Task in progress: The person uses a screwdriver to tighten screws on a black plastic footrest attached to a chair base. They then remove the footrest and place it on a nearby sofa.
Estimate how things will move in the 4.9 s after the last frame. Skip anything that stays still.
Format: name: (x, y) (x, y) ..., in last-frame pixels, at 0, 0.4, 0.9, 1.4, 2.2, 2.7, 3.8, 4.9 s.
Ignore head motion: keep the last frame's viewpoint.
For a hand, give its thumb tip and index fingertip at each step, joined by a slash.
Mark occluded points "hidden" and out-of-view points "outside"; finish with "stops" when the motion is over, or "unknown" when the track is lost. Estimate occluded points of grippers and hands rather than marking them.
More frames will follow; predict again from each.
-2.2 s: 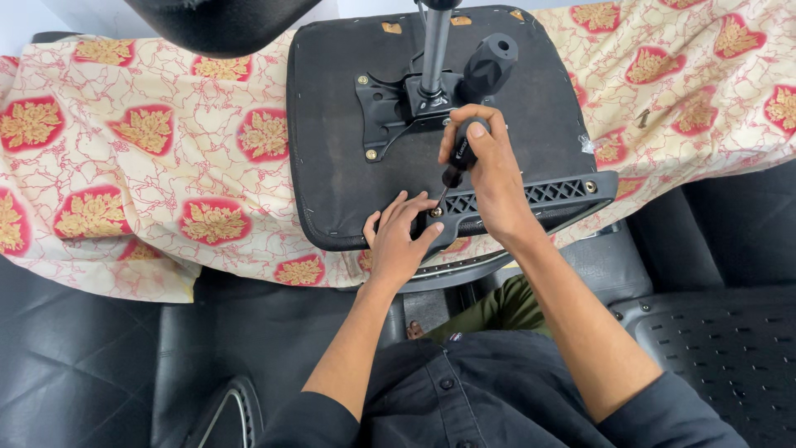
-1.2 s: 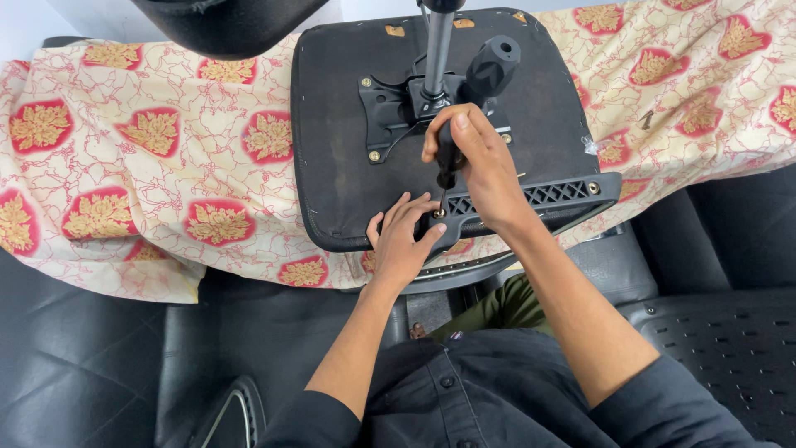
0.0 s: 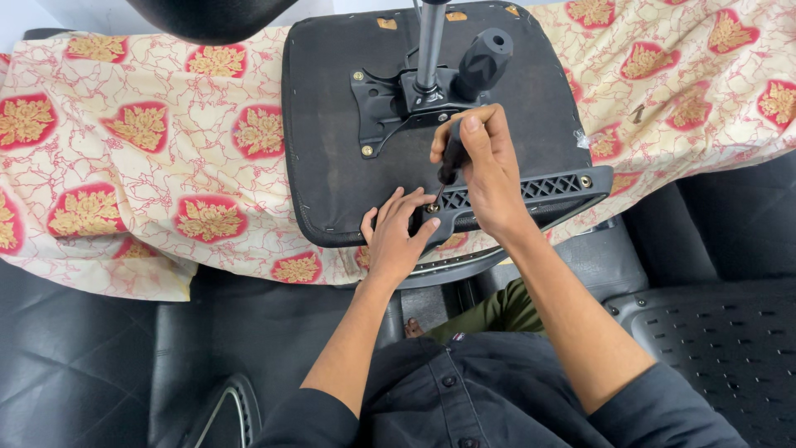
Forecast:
right hand: (474, 117)/(460, 128) (468, 120)/(458, 125) (463, 121)/(456, 130) (461, 124)/(455, 125) (476, 110)/(444, 126) (475, 112)/(439, 134) (489, 104)/(458, 119) (473, 108)/(451, 127)

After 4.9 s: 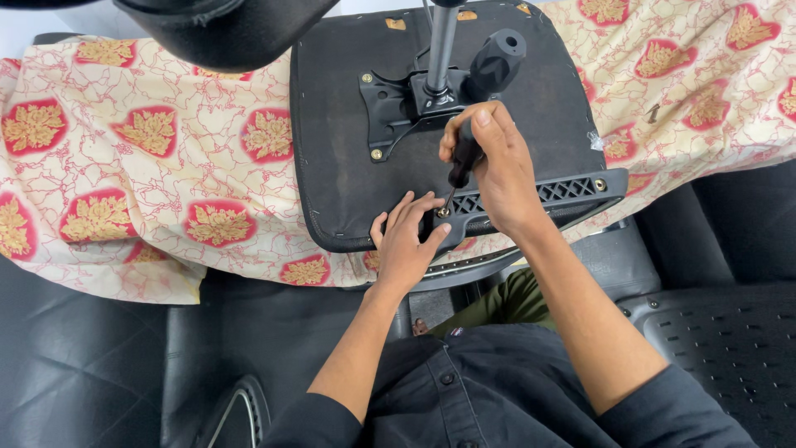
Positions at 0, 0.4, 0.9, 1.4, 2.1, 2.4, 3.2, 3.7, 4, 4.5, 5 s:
black-handled screwdriver: (464, 156) (471, 161) (477, 164) (467, 158) (447, 175) (457, 176) (453, 171) (445, 173) (460, 173) (451, 172) (461, 173)
right hand: (483, 110)/(460, 128) (487, 117)/(477, 127) (492, 125)/(486, 131) (498, 119)/(462, 129) (467, 146)/(436, 159) (467, 146)/(463, 145) (469, 140)/(447, 146) (456, 144)/(434, 154) (458, 149)/(458, 147) (441, 163)/(443, 152) (475, 151)/(463, 146)

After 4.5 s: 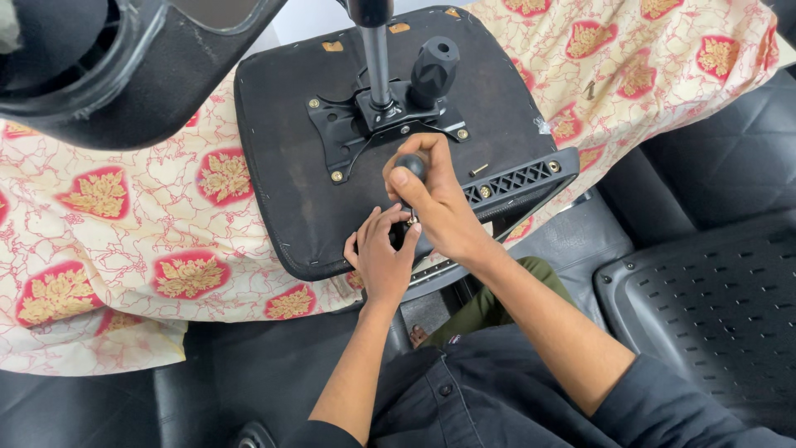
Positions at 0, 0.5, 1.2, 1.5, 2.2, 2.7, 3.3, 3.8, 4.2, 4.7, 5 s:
black-handled screwdriver: (410, 178) (420, 177) (417, 176) (418, 176) (420, 175) (419, 177) (427, 178) (440, 188) (471, 188) (541, 153) (503, 177)
brass screw: (412, 220) (410, 221) (411, 222) (411, 221) (412, 221) (412, 222) (411, 223) (412, 223) (412, 224) (405, 204) (431, 192)
left hand: (419, 229)/(408, 219) (419, 230)/(407, 218) (418, 230)/(408, 222) (418, 229)/(408, 221) (418, 230)/(408, 223) (418, 229)/(409, 221) (420, 229)/(408, 225) (422, 229)/(407, 223) (422, 226)/(410, 225) (413, 207)/(403, 202) (437, 194)/(430, 188)
right hand: (399, 171)/(400, 159) (429, 154)/(417, 150) (415, 156)/(409, 148) (417, 154)/(408, 148) (421, 148)/(415, 146) (437, 143)/(407, 156) (433, 154)/(420, 160) (455, 165)/(436, 168) (487, 162)/(466, 172) (505, 134)/(524, 141) (489, 179)/(492, 166)

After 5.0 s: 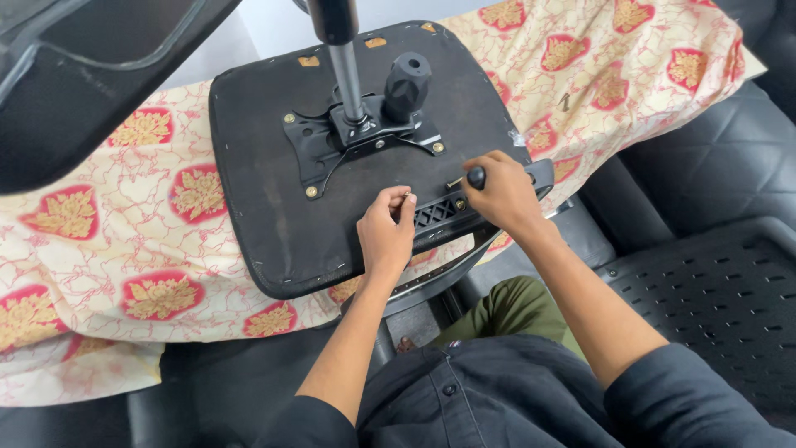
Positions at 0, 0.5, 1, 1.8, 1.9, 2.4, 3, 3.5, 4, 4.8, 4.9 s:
black-handled screwdriver: (478, 179) (458, 179) (454, 175) (554, 173) (564, 169) (587, 129) (550, 119) (600, 106) (557, 145) (515, 157) (524, 154)
brass screw: (407, 195) (414, 186) (429, 173) (526, 160) (536, 156) (565, 117) (531, 121) (550, 115) (586, 104) stops
brass screw: (454, 183) (442, 186) (438, 170) (549, 151) (560, 147) (580, 111) (535, 120) (553, 114) (584, 105) stops
left hand: (412, 197)/(406, 191) (414, 185)/(416, 176) (427, 174)/(426, 165) (523, 158)/(522, 157) (532, 156)/(532, 155) (546, 138)/(525, 125) (519, 142)/(502, 133) (511, 174)/(499, 164) (476, 224)/(451, 195) (468, 211)/(460, 201) (467, 209)/(459, 204)
right hand: (464, 181)/(467, 169) (446, 191)/(460, 176) (436, 178)/(451, 178) (531, 166)/(538, 165) (542, 162)/(549, 161) (572, 121)/(570, 130) (535, 114)/(540, 115) (591, 59)/(590, 76) (587, 101)/(568, 116) (528, 110)/(516, 118) (531, 103)/(522, 124)

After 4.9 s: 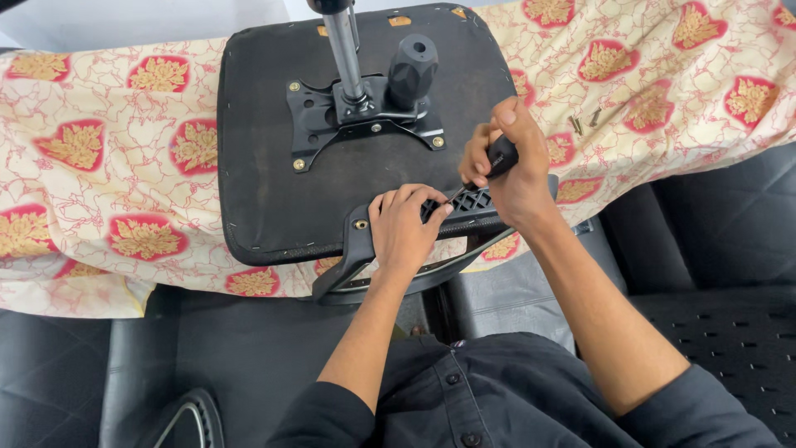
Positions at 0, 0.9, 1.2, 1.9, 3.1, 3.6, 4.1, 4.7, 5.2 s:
black-handled screwdriver: (494, 163) (460, 157) (481, 167) (467, 164) (468, 165) (464, 170) (457, 168) (458, 166) (466, 158)
left hand: (449, 210)/(443, 204) (456, 219)/(441, 205) (457, 222)/(442, 208) (458, 222)/(437, 194) (466, 237)/(441, 201) (461, 229)/(440, 197) (463, 235)/(439, 197) stops
right hand: (504, 111)/(498, 132) (478, 94)/(451, 130) (475, 112)/(472, 161) (463, 119)/(470, 132) (462, 133)/(469, 146) (489, 126)/(460, 140) (464, 125)/(465, 134) (456, 135)/(465, 129) (489, 115)/(475, 122)

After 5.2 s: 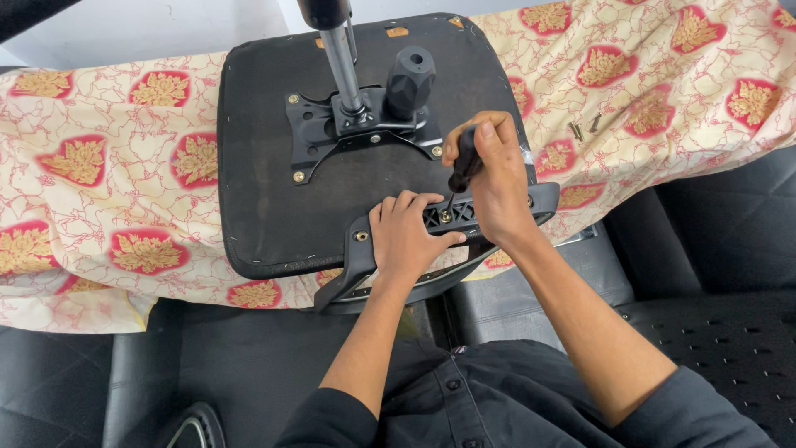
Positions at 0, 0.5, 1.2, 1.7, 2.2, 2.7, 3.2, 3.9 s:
black-handled screwdriver: (464, 164) (473, 161) (471, 167) (473, 166) (472, 166) (468, 167) (470, 163) (480, 163)
right hand: (486, 121)/(472, 128) (511, 114)/(469, 139) (491, 127)/(479, 134) (499, 122)/(481, 132) (494, 121)/(477, 131) (485, 127)/(476, 132) (498, 117)/(476, 133) (502, 118)/(480, 134)

